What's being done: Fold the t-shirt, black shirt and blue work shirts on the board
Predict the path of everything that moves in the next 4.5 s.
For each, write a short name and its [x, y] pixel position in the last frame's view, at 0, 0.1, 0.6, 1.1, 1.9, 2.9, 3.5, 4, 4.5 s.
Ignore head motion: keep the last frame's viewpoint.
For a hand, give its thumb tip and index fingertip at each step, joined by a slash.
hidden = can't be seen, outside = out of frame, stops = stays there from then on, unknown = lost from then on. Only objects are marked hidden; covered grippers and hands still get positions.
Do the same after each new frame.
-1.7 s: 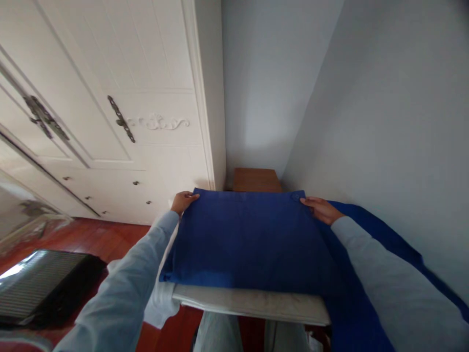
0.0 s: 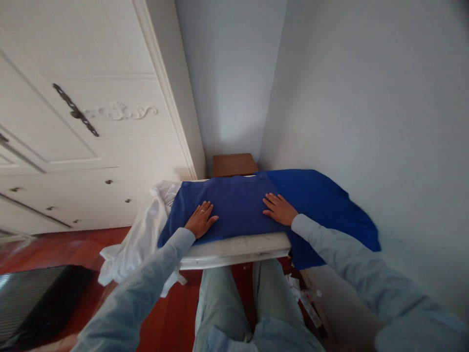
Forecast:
left hand: [217, 216]/[215, 206] [210, 218]/[208, 208] [166, 243]/[160, 240] [164, 244]/[160, 242] [206, 254]/[209, 249] [176, 233]/[172, 233] [174, 225]/[172, 221] [175, 224]/[171, 218] [180, 216]/[175, 210]
right hand: [263, 211]/[262, 200] [266, 210]/[265, 199] [293, 222]/[296, 216] [296, 223]/[298, 221] [280, 244]/[277, 235] [294, 198]/[286, 204] [262, 180]/[259, 185] [247, 183]/[250, 183] [260, 173]/[258, 173]

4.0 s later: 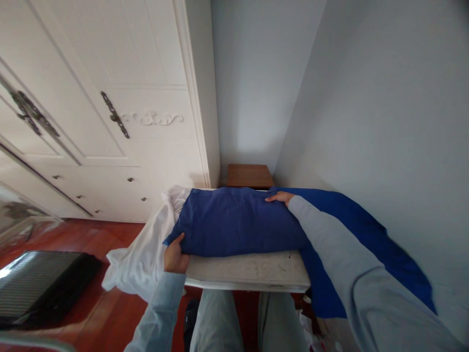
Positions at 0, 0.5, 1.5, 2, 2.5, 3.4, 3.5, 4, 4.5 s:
folded dark blue work shirt: [236, 222] [245, 221] [399, 289] [341, 243] [336, 245] [340, 242] stops
left hand: [183, 233]/[181, 226] [190, 227]/[186, 219] [304, 198]/[305, 192] [291, 168]/[290, 171] unknown
right hand: [262, 199]/[265, 199] [279, 190]/[276, 190] outside [404, 269]/[403, 278] [415, 290]/[398, 285] [362, 257]/[361, 246] [362, 257]/[361, 246] [315, 190]/[317, 179] [294, 188]/[296, 184]

